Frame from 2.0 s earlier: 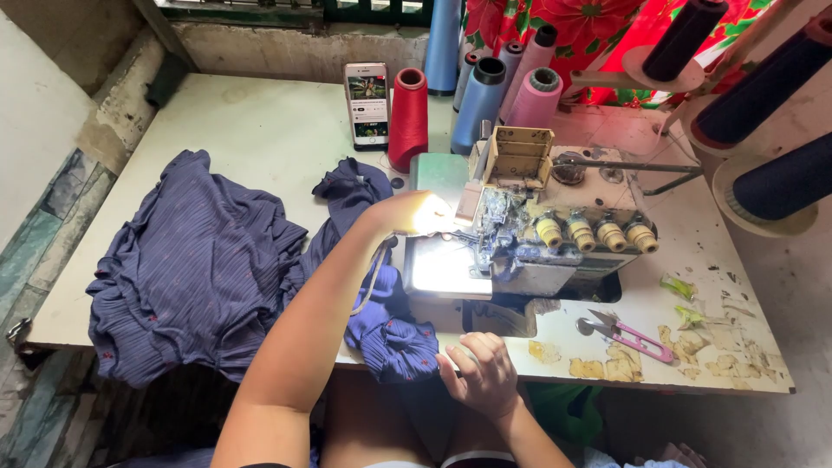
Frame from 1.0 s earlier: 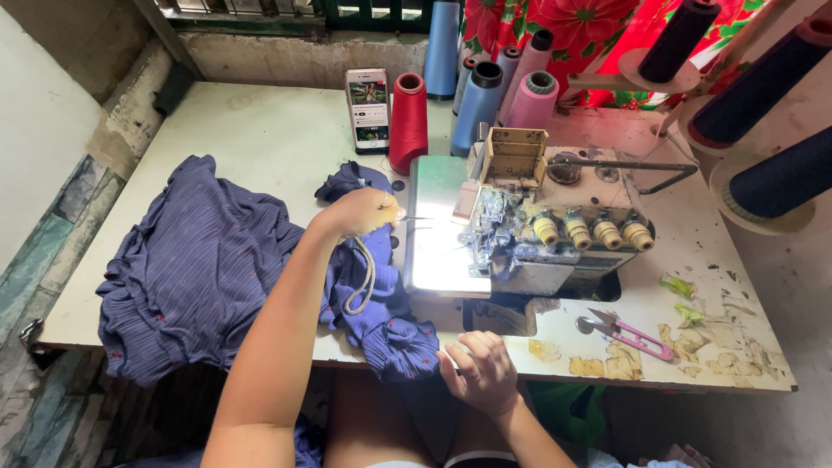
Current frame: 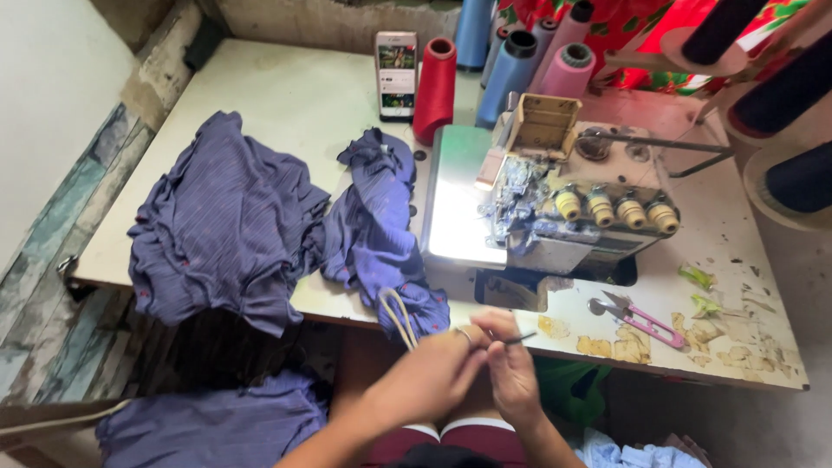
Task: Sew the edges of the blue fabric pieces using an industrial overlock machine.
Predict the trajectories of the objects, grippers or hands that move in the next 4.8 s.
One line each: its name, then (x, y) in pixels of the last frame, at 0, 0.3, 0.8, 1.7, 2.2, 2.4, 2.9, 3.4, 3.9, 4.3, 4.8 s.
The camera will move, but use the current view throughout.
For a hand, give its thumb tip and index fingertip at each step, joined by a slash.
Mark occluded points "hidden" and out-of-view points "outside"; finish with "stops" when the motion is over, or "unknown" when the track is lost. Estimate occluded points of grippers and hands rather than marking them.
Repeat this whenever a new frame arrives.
metal tweezers with cord loop: (449, 341) (648, 394) (714, 284) stops
blue striped fabric piece: (378, 227) (378, 227) (352, 225) (391, 205) (381, 199) (380, 194) (376, 182) (375, 185) (389, 198) (380, 185) (381, 207)
left hand: (485, 357)/(489, 355) (400, 325)/(431, 310) (422, 280)/(418, 282) (479, 221)/(469, 221) (496, 239)/(482, 192) (501, 237)/(485, 191) (503, 238)/(488, 192) (500, 236)/(485, 191) (467, 283)/(458, 278) (449, 246)/(443, 235) (440, 271)/(436, 267)
right hand: (500, 347)/(475, 321) (667, 301)/(657, 303) (519, 301)/(518, 283) (490, 257)/(503, 258) (488, 256)/(496, 251) (474, 263)/(486, 251) (482, 263)/(485, 254) (482, 262)/(484, 254) (475, 267)/(467, 261) (477, 269)/(477, 271) (479, 261)/(482, 260)

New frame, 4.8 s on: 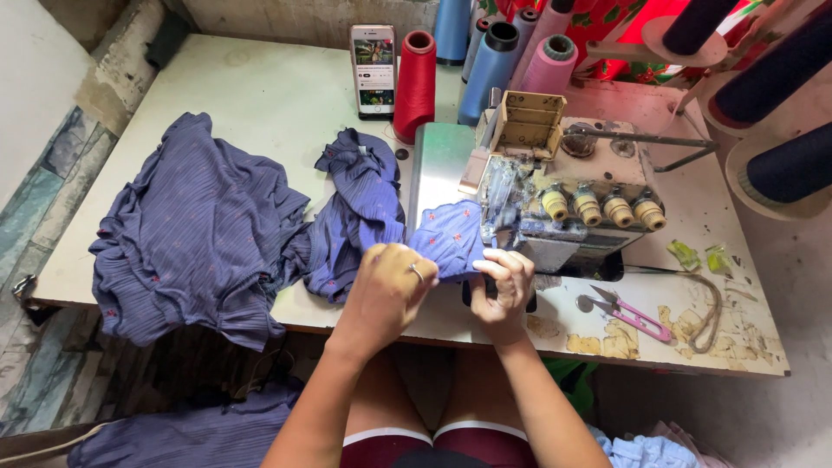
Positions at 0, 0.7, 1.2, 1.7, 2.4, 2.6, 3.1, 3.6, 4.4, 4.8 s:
pink thread snips: (630, 315) (630, 315) (630, 315) (630, 315) (626, 307) (622, 306) (521, 268) (480, 230) (538, 295) (542, 316)
blue striped fabric piece: (377, 227) (381, 240) (384, 236) (378, 253) (375, 262) (371, 256) (371, 252) (372, 251) (383, 277) (384, 277)
left hand: (436, 280)/(432, 276) (478, 294)/(481, 289) (467, 283)/(460, 296) (467, 276)/(476, 278) (460, 253)/(472, 250) (468, 226)/(461, 203) (457, 213)/(436, 194) (455, 207)/(444, 198) (466, 334)/(451, 301) (470, 314)/(463, 305)
right hand: (474, 267)/(477, 267) (476, 278)/(468, 272) (482, 265)/(480, 255) (579, 295)/(597, 285) (622, 319)/(642, 313) (623, 320)/(630, 313) (514, 287)/(532, 267) (483, 241)/(496, 232) (496, 292)/(499, 286) (496, 318)/(505, 312)

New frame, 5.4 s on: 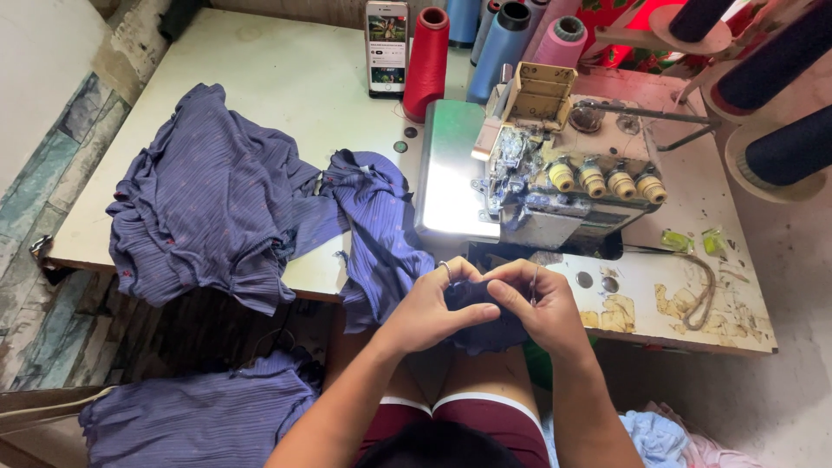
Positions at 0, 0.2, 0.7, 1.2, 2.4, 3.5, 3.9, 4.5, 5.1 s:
pink thread snips: (534, 291) (545, 277) (557, 281) (533, 329) (545, 304) hidden hidden (552, 306) (458, 316)
blue striped fabric piece: (397, 257) (396, 257) (399, 260) (398, 261) (398, 259) (397, 261) (397, 261) (383, 250) (361, 254)
left hand: (492, 310)/(479, 288) (496, 304)/(473, 282) (488, 317)/(507, 297) (487, 317)/(509, 286) (487, 322)/(513, 293) (480, 327)/(516, 289) (477, 324)/(513, 284) (501, 255)/(516, 219) (351, 245)/(335, 240)
right hand: (485, 284)/(483, 281) (501, 269)/(498, 272) (526, 256)/(520, 266) (520, 303)/(498, 306) (529, 279)/(524, 275) (507, 298)/(506, 342) (522, 295)/(523, 339) (540, 296)/(540, 314) (444, 313)/(438, 302)

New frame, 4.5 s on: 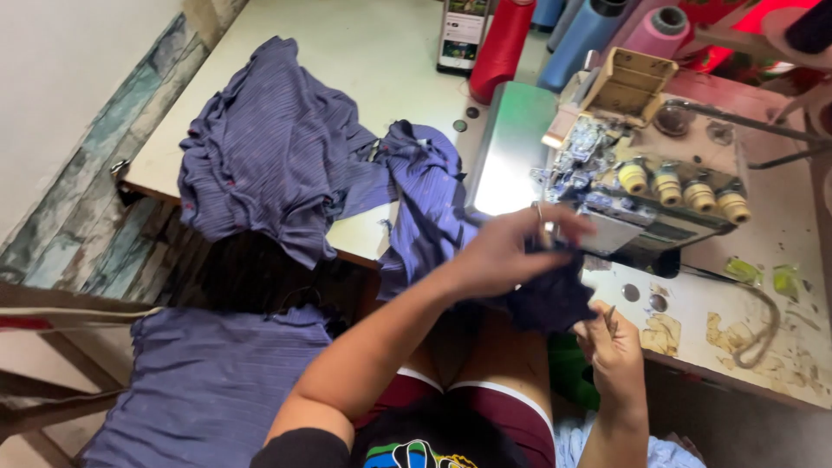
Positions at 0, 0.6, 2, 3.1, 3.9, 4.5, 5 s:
pink thread snips: (607, 322) (503, 313) hidden (498, 290) (597, 230) stops
blue striped fabric piece: (442, 234) (417, 233) (399, 255) (448, 235) (466, 211) (502, 224) (499, 229)
left hand: (566, 260)/(592, 225) (408, 223)/(394, 216) (346, 283)/(326, 284) (454, 252)/(448, 242) (554, 187)/(567, 159) (578, 173)/(582, 161) (575, 162)/(575, 150)
right hand: (593, 309)/(589, 328) (488, 308)/(481, 296) (436, 300)/(442, 300) (471, 271)/(472, 277) (570, 211)/(581, 222) (586, 213)/(593, 215) (584, 218)/(592, 217)

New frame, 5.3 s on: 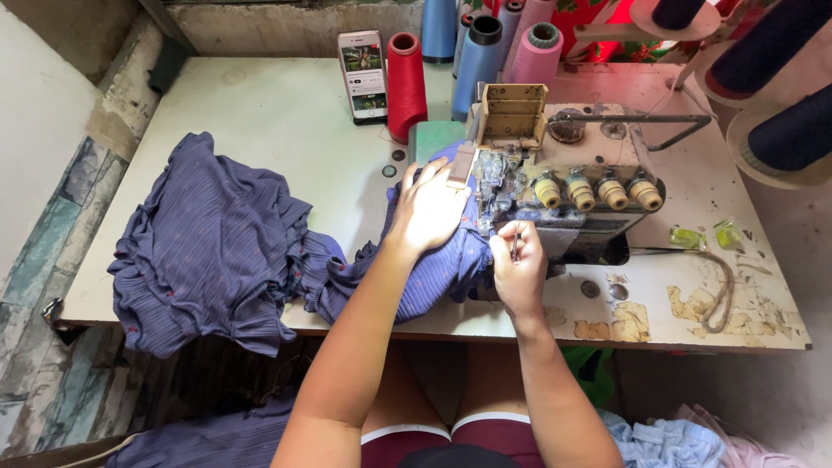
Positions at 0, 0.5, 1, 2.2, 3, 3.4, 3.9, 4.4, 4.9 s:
pink thread snips: (515, 244) (518, 258) (526, 249) hidden (614, 171) (585, 82) stops
blue striped fabric piece: (425, 266) (420, 265) (420, 263) (422, 257) (396, 238) (396, 239) (391, 241) stops
left hand: (465, 189)/(460, 177) (472, 192)/(474, 183) (481, 201)/(478, 190) (476, 194)/(468, 192) (468, 186)/(457, 150) (472, 190)/(475, 180) (474, 190)/(459, 162) (481, 188)/(476, 169) (468, 175)/(469, 178)
right hand: (497, 239)/(502, 236) (488, 240)/(506, 251) (514, 264)/(538, 245) (501, 233)/(497, 200) (593, 158)/(608, 156) (548, 94)/(555, 88) (614, 79)/(604, 86) (592, 83)/(597, 88) (599, 90)/(595, 92)

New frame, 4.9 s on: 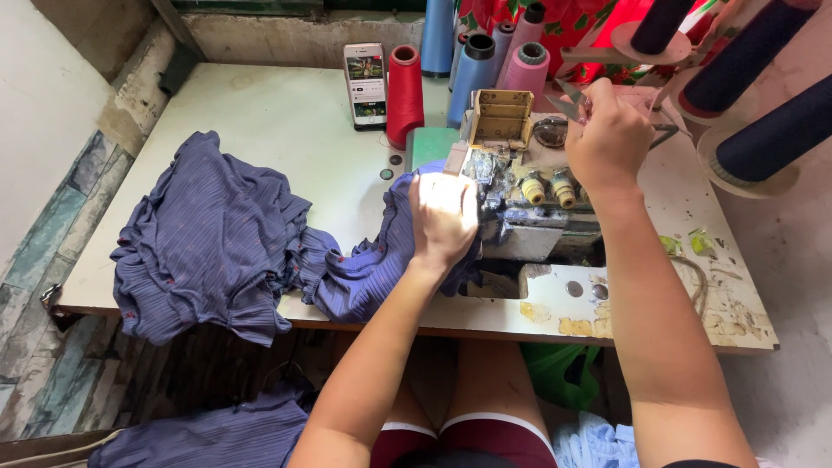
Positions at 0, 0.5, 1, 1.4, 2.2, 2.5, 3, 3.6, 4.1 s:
pink thread snips: (576, 107) (572, 105) (561, 206) (504, 246) (498, 223) stops
left hand: (469, 187)/(471, 190) (478, 191)/(465, 182) (468, 215)/(468, 215) (464, 212)/(459, 217) (470, 201)/(467, 201) (472, 218)/(479, 209) stops
right hand: (592, 113)/(589, 115) (590, 115)/(583, 113) (534, 192)/(540, 190) (486, 246)/(503, 237) (474, 216)/(482, 220) (479, 215)/(486, 217) (474, 229)/(501, 218) (474, 230)/(497, 221) (479, 227)/(497, 225)

